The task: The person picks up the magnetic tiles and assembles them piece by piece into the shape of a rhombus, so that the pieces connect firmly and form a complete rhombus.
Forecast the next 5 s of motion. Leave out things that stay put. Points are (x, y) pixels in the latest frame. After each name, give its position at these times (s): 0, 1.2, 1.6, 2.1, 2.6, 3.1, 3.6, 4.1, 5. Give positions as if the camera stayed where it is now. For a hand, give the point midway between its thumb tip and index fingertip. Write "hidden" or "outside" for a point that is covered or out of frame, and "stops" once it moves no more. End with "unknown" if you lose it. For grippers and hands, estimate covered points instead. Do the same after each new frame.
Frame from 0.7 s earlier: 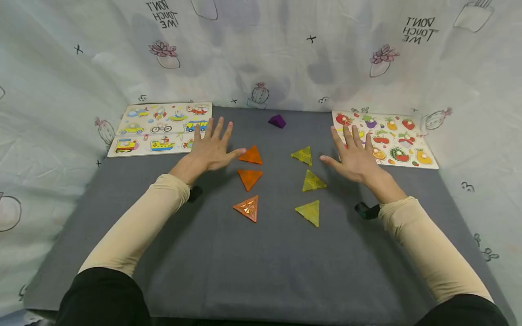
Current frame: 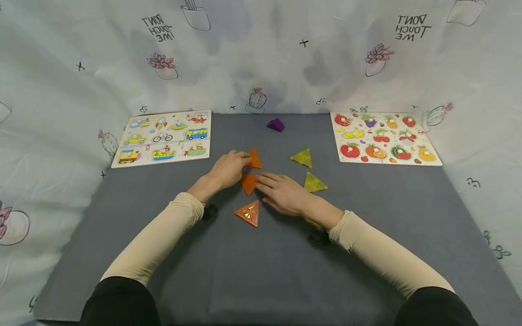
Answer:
orange triangular magnetic tile: (254, 160) (249, 165) (250, 168) (258, 174) (258, 176) (258, 175) (258, 176) (257, 179) (258, 181)
orange triangular magnetic tile: (249, 183) (271, 182) (270, 171) (266, 173) stops
orange triangular magnetic tile: (250, 213) (250, 213) (250, 213) (250, 213) (250, 213) (250, 214) (235, 196) (238, 171) (254, 172)
left hand: (245, 163) (246, 173) (245, 174) (252, 182) (250, 180) (252, 198) (232, 198) (239, 168) (255, 174)
right hand: (257, 193) (270, 188) (266, 172) (261, 167) (260, 168) (260, 169) (262, 171) (261, 173) (257, 174)

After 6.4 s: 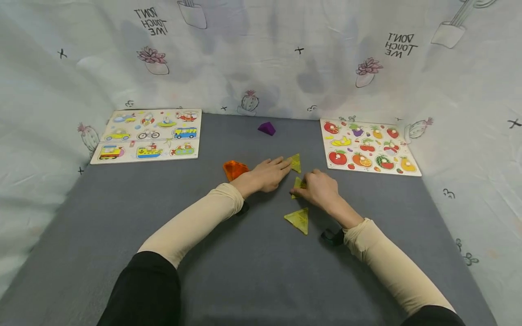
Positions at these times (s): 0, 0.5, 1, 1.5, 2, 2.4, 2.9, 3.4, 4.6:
yellow triangular magnetic tile: (294, 163) (287, 175) (290, 179) (288, 180) (290, 180) (292, 181) (292, 182) (288, 184) (285, 184)
yellow triangular magnetic tile: (297, 187) (312, 173) (300, 176) (300, 176) (304, 175) (307, 176) (306, 178) (303, 177) (299, 180)
yellow triangular magnetic tile: (299, 219) (299, 219) (299, 219) (301, 219) (285, 216) (275, 206) (269, 187) (278, 171) (282, 181)
left hand: (285, 173) (277, 186) (279, 192) (292, 213) (280, 223) (271, 208) (263, 184) (273, 171) (240, 162)
right hand: (296, 191) (307, 172) (295, 173) (294, 175) (297, 175) (299, 175) (298, 174) (294, 177) (285, 176)

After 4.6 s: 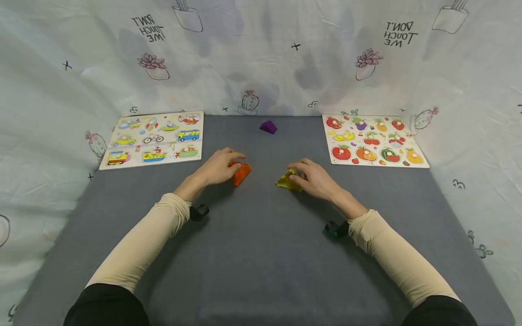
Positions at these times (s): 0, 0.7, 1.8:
orange triangular magnetic tile: (242, 173) (255, 186) (267, 187)
orange triangular magnetic tile: (234, 170) (249, 176) (262, 179)
left hand: (241, 161) (256, 174) (265, 185)

